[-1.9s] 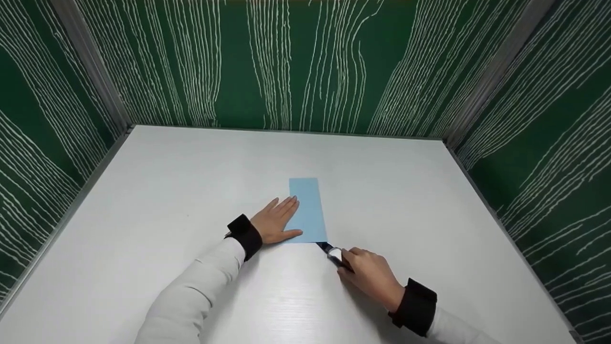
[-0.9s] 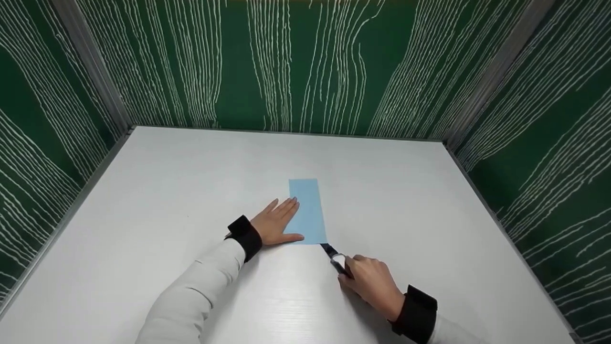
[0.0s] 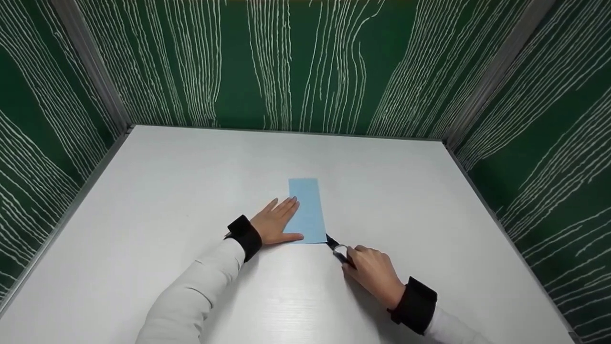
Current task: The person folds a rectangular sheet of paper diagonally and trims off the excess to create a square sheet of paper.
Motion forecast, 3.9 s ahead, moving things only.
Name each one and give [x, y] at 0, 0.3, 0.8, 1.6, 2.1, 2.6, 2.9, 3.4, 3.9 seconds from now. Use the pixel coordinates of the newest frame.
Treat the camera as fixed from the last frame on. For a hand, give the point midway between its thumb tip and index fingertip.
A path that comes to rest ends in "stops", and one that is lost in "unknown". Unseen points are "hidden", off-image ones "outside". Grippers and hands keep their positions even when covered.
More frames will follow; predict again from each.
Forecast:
black and silver utility knife: [343, 253] [342, 248] [340, 238] [338, 230] [338, 230] [338, 230] [337, 232] [336, 237] [336, 228]
right hand: [362, 262] [362, 256] [359, 246] [356, 238] [356, 238] [356, 239] [356, 241] [354, 246] [354, 237]

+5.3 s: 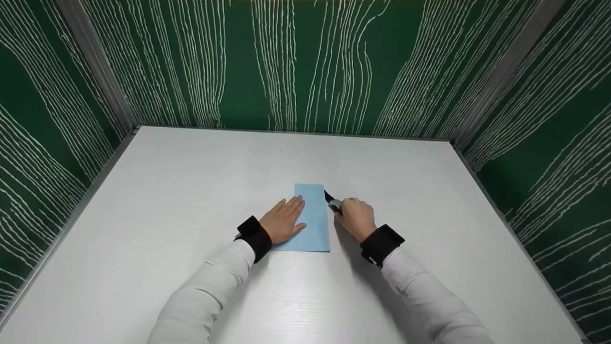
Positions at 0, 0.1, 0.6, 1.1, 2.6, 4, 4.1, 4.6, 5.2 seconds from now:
black and silver utility knife: [337, 206] [337, 205] [337, 198] [337, 198] [412, 215] [416, 223] stops
right hand: [354, 213] [354, 212] [354, 203] [354, 203] [424, 221] [389, 199] [376, 199] [321, 218] [311, 219]

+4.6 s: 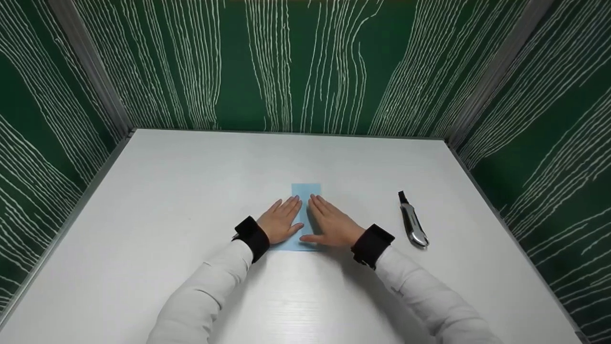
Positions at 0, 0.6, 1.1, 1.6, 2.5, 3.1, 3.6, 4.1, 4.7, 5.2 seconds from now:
narrow light blue paper strip: [307, 216] [307, 216] [308, 216] [316, 216] [332, 217] [350, 217] [353, 216] stops

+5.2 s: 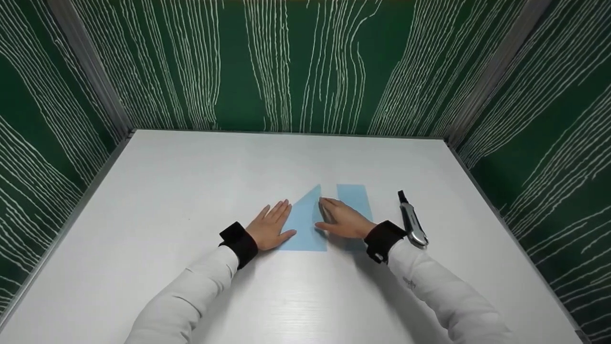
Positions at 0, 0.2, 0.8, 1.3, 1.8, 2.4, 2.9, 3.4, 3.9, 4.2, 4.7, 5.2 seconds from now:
light blue paper sheet: [304, 226] [304, 226] [302, 226] [302, 224] [296, 223] [291, 212] [290, 211] [290, 225] [291, 225] [290, 221] stops
left hand: [303, 217] [304, 217] [305, 216] [303, 217] [298, 210] [294, 198] [295, 201] [299, 216] [300, 219] [300, 216] stops
right hand: [331, 209] [332, 205] [330, 205] [321, 207] [315, 202] [312, 195] [315, 200] [325, 199] [327, 200] [318, 213] stops

